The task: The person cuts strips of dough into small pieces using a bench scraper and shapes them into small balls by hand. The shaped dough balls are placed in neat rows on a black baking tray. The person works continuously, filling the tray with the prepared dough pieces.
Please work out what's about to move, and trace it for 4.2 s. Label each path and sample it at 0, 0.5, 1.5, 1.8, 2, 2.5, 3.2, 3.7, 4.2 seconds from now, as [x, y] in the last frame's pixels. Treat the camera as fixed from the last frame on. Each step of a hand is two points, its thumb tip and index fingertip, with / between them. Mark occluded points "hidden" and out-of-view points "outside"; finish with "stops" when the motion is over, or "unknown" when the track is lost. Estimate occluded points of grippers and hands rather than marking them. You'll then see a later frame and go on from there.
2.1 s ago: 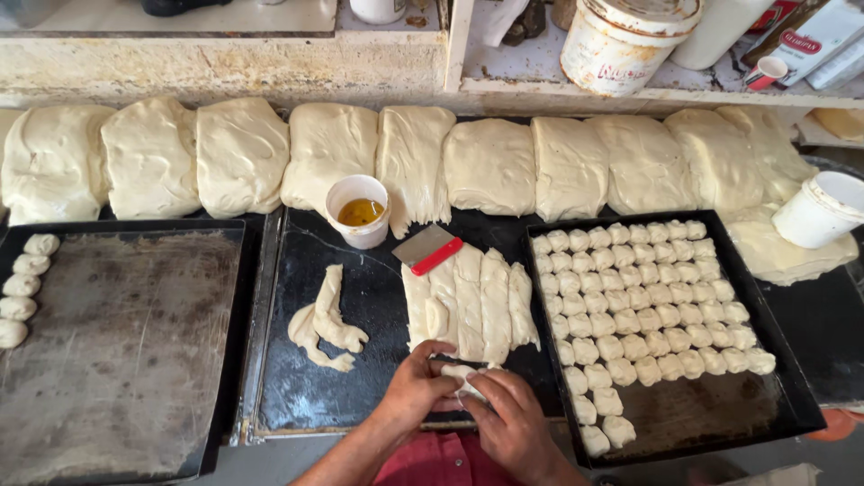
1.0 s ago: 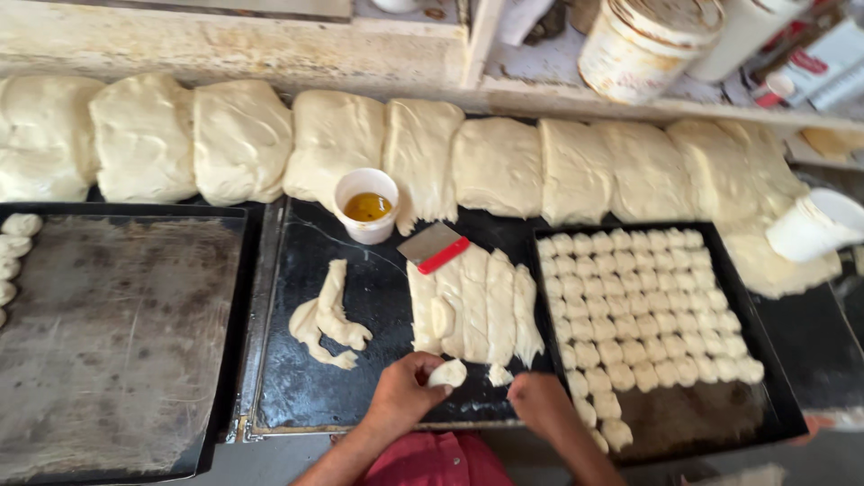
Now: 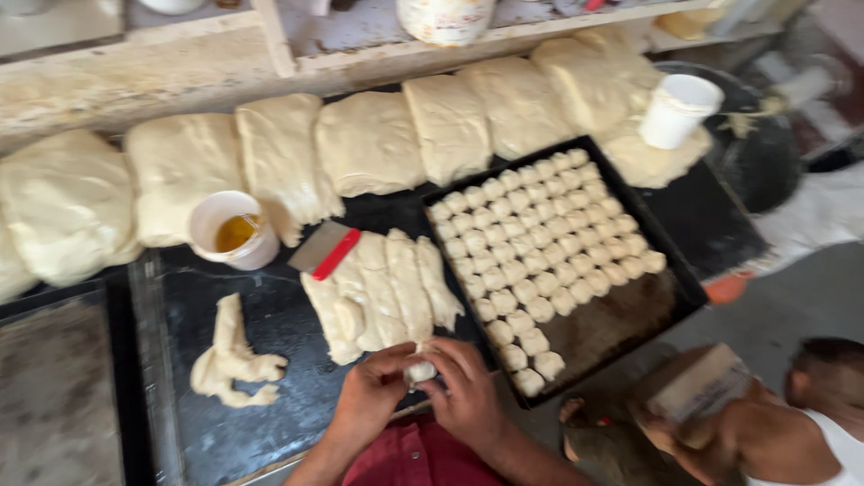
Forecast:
small dough piece: [420, 370] [574, 323] [554, 343] stops
small dough piece: [348, 320] [348, 320] [341, 339] [327, 414] [345, 397] [382, 395] [385, 392] [396, 384] outside
tiny dough scrap: [423, 358] [423, 358] [423, 358] [423, 358] [423, 371] [409, 395] hidden hidden hidden
left hand: [403, 382]/[416, 361] [328, 387]/[334, 375] [312, 393]/[317, 387] [310, 394]/[332, 392] [326, 399]/[329, 385] [382, 402]/[372, 389] [376, 400]/[367, 369] [400, 416]/[365, 356] [329, 391]/[332, 393]
right hand: [424, 383]/[427, 363] [582, 331]/[593, 321] [334, 348]/[328, 335] [330, 431]/[326, 428] [396, 383]/[398, 369] [418, 404]/[412, 391] [396, 414]/[389, 401] [397, 393]/[392, 375] outside

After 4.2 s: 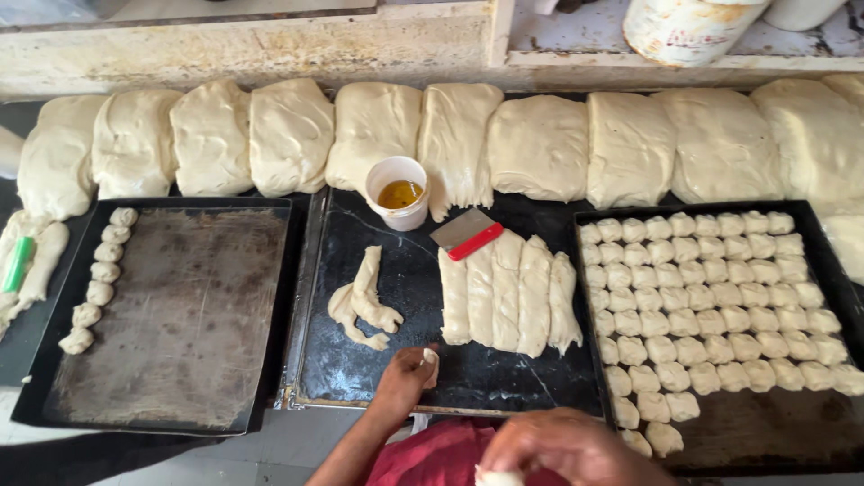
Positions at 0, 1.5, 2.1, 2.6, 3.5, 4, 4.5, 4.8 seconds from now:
red-handled bench scraper: [467, 234] [467, 234] [467, 234] [467, 234] [511, 242] [522, 255] [534, 270] [534, 270]
small dough piece: [498, 475] [528, 376] [696, 419] stops
long dough strip: [454, 298] [454, 298] [454, 298] [454, 298] [454, 298] [461, 266] [530, 359] [514, 374]
tiny dough scrap: [429, 356] [412, 278] stops
left hand: [436, 352]/[437, 355] [464, 365]/[475, 360] [434, 354]/[441, 352] [426, 363]/[432, 358] [331, 426]/[336, 421] [408, 334]/[406, 331] [462, 386]/[478, 349] [486, 386]/[477, 371]
right hand: outside/[519, 481] [523, 393]/[534, 364] [723, 426]/[725, 419] [524, 304]/[535, 283] [490, 193]/[496, 171] [463, 267]/[469, 246] [603, 359]/[608, 331] [604, 371]/[602, 361]

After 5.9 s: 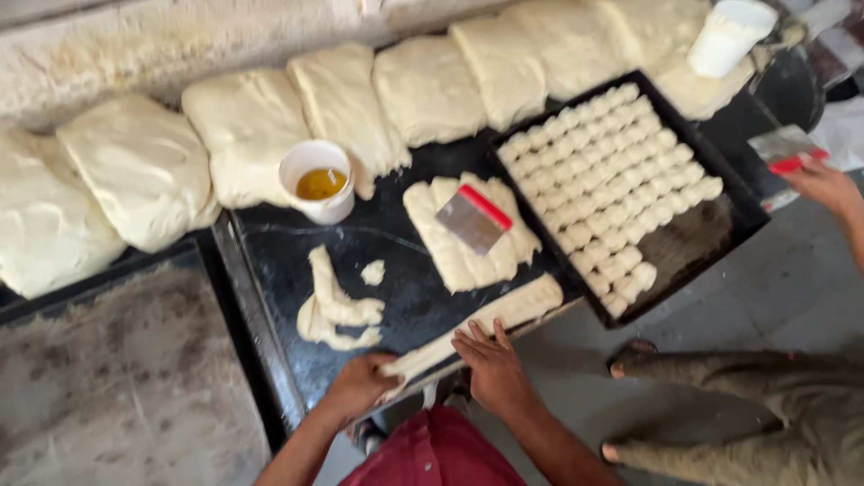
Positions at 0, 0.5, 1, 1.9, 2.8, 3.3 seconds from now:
red-handled bench scraper: [474, 219] [474, 219] [474, 219] [378, 358] [485, 317] [538, 292]
left hand: [400, 379]/[396, 362] [364, 394]/[366, 377] [323, 422]/[307, 399] [293, 426]/[281, 414] [341, 397]/[329, 389] [386, 388]/[371, 385]
right hand: [481, 360]/[458, 339] [416, 406]/[391, 384] [372, 440]/[346, 419] [372, 353]/[366, 320] [495, 314]/[495, 289] [544, 281]/[545, 262]

